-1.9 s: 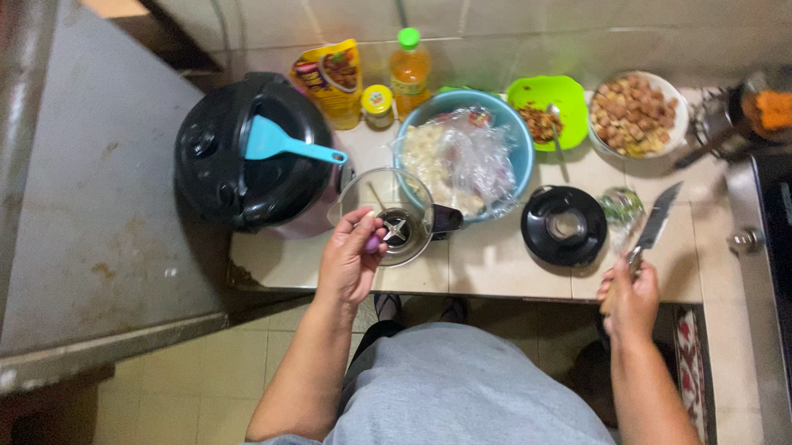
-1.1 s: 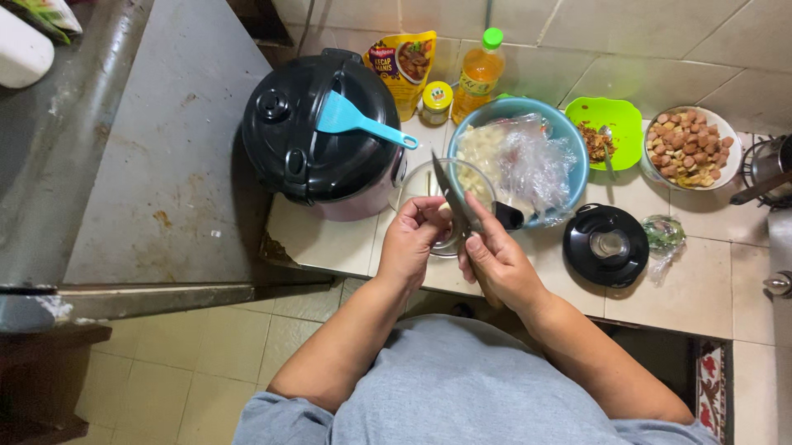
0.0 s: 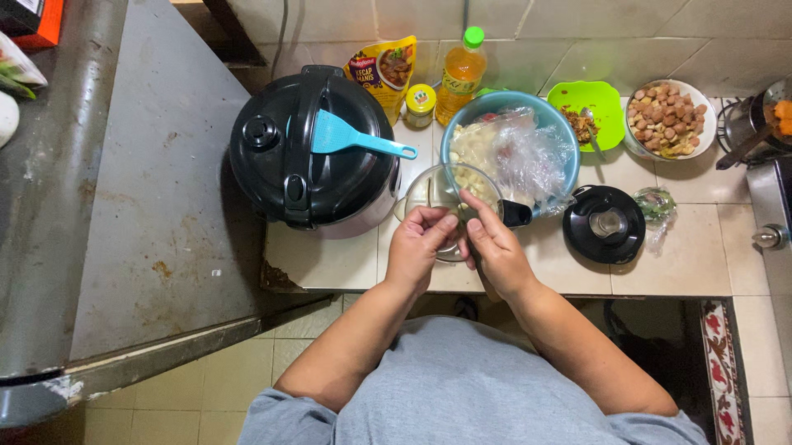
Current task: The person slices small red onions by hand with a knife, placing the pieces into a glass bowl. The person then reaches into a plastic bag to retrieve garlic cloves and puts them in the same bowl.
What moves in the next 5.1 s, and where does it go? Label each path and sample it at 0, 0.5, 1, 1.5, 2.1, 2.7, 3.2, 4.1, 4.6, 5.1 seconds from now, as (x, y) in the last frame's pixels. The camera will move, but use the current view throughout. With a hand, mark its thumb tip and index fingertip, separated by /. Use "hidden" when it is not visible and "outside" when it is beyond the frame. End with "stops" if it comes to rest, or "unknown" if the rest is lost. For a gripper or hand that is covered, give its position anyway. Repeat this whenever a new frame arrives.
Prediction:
kitchen knife: (465, 219) (453, 220) (455, 223) (455, 217) (476, 230) (452, 228) stops
left hand: (450, 221)/(446, 217) (446, 219)/(443, 218) (444, 216)/(440, 219) (456, 230)/(451, 233) (438, 218)/(432, 200) (441, 220)/(434, 205) (445, 229)/(439, 215) (439, 222)/(434, 204) (443, 228)/(435, 213) (443, 229)/(440, 222)
right hand: (472, 223)/(461, 197) (463, 228)/(450, 210) (464, 228)/(449, 204) (464, 224)/(451, 223) (481, 224)/(462, 208) (459, 242)/(451, 204) (457, 232)/(447, 214) (462, 240)/(449, 208) (458, 242)/(448, 209) (457, 235)/(445, 226)

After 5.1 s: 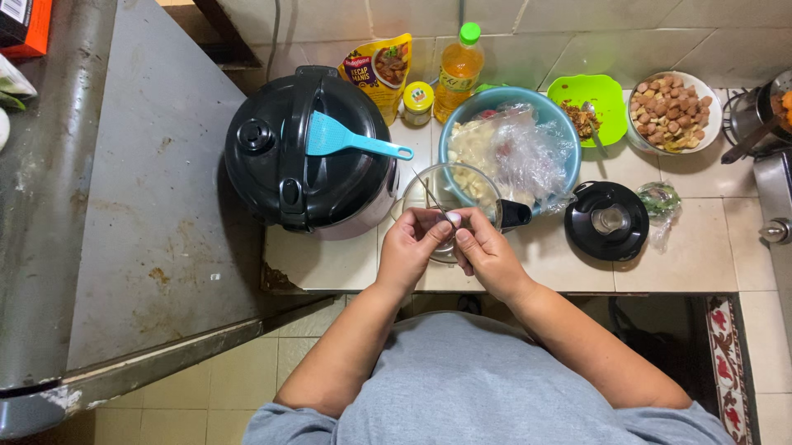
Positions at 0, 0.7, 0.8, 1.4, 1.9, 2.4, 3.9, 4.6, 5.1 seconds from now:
kitchen knife: (448, 222) (462, 220) (462, 225) (452, 224) (454, 229) (444, 225) (591, 78) (543, 133) (524, 241)
handful of small red onions: (450, 220) (451, 230) (447, 224) (437, 207) (446, 218) (447, 225) (455, 243) stops
clear plastic bag of garlic: (488, 150) (488, 150) (488, 150) (488, 150) (488, 150) (488, 150) (506, 111) (484, 85) (500, 92)
left hand: (444, 225)/(441, 218) (444, 230)/(449, 230) (441, 228)/(441, 216) (438, 219)/(431, 201) (443, 230)/(438, 218) (438, 233)/(441, 235) (460, 159)/(434, 130) (401, 126)/(431, 116) (403, 140)/(443, 132)
right hand: (458, 230)/(446, 221) (467, 219)/(455, 219) (468, 221)/(453, 212) (461, 238)/(448, 204) (458, 236)/(446, 204) (453, 232)/(443, 225) (536, 102)/(548, 62) (526, 150)/(552, 111) (568, 125)/(577, 107)

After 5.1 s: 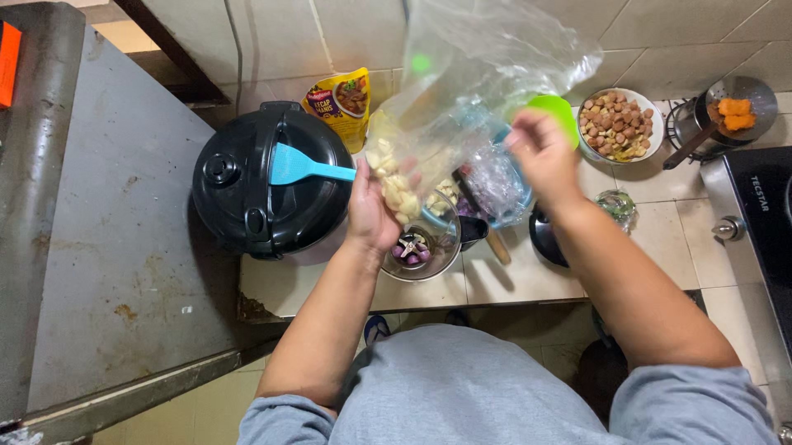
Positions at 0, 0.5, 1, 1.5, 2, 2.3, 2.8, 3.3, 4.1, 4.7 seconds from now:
clear plastic bag of garlic: (445, 111) (455, 139) (477, 176) (469, 184) (472, 196) (479, 190) (476, 189) (473, 188) (478, 187) (483, 129)
left hand: (357, 160)/(396, 151) (372, 162)/(391, 152) (404, 169)/(409, 135) (406, 170)/(417, 152) (422, 182)/(438, 152) (432, 174)/(446, 157) (430, 155)/(432, 143) (425, 165)/(436, 138) (444, 167)/(440, 138) (453, 121)/(434, 81)
right hand: (509, 138)/(515, 121) (557, 92)/(565, 90) (504, 207)/(471, 171) (478, 203)/(463, 147) (481, 179)/(453, 158) (467, 184)/(451, 162) (470, 172)/(448, 162) (472, 181)/(453, 152) (460, 168)/(450, 161) (523, 95)/(517, 92)

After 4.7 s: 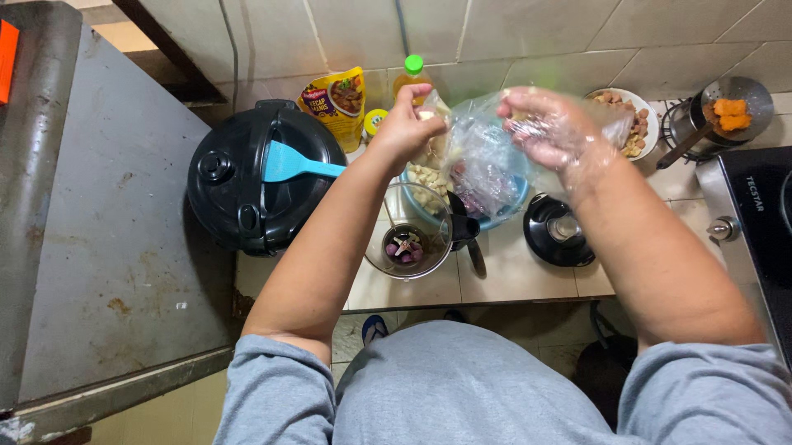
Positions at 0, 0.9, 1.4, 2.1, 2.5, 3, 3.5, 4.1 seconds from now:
clear plastic bag of garlic: (476, 133) (472, 141) (450, 151) (427, 152) stops
handful of peeled garlic cloves: (520, 114) (564, 158) (520, 209) (397, 196) (386, 217) (393, 213) stops
small empty clear plastic bag: hidden hidden (484, 171) (491, 165) (496, 150) (478, 157) (488, 154) (533, 114)
left hand: (447, 125)/(429, 86) (481, 142)/(472, 104) (463, 179)/(427, 138) (380, 178)/(394, 174) (371, 197)/(384, 196) (379, 193)/(391, 190) stops
right hand: (515, 100)/(510, 97) (558, 147)/(557, 142) (508, 198)/(503, 195) (481, 209)/(481, 159) (509, 130)/(508, 130) (444, 183)/(443, 186) (499, 157)/(499, 154) (544, 90)/(543, 87)

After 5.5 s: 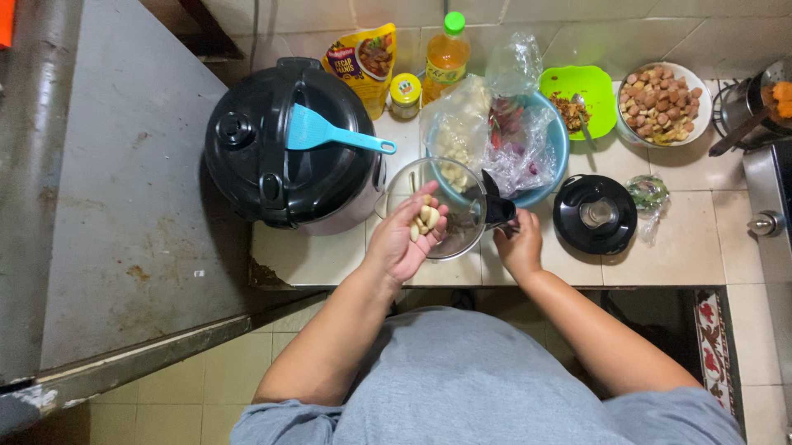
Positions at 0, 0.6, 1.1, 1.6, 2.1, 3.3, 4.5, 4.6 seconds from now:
kitchen knife: (500, 210) (467, 212) (447, 219) (448, 211) (445, 208) (445, 213) (449, 217) (449, 217)
handful of peeled garlic cloves: (424, 221) (432, 213) (433, 211) (434, 214) (440, 218) (432, 207) (417, 217) (417, 217)
left hand: (419, 198)/(431, 185) (443, 199)/(440, 193) (436, 205)/(434, 207) (441, 211)/(439, 212) (443, 214)/(438, 215) (434, 212)/(430, 198) (435, 211)/(431, 209) (435, 210)/(431, 208)
right hand: (497, 230)/(508, 214) (474, 218)/(461, 190) (455, 223)/(444, 191) (459, 217)/(446, 211) (455, 213)/(448, 214) (454, 226)/(443, 196) (458, 220)/(445, 192) (457, 220)/(443, 195)

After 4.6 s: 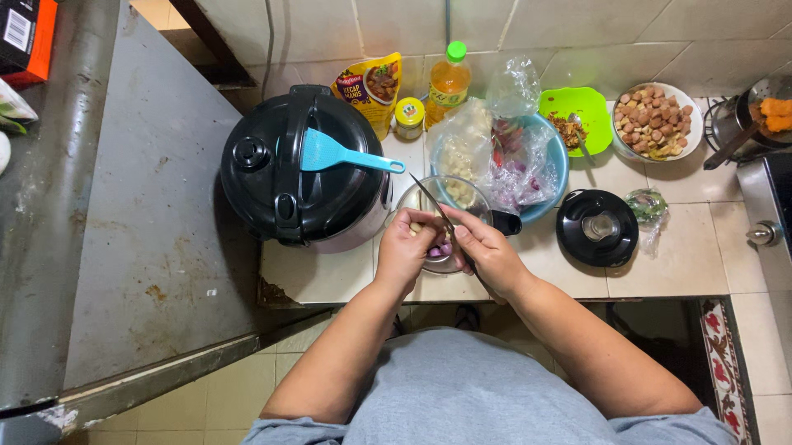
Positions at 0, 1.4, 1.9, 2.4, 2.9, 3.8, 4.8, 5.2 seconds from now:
handful of peeled garlic cloves: (420, 229) (434, 233) (442, 212) (438, 217) (437, 217) (434, 225) (439, 226) hidden

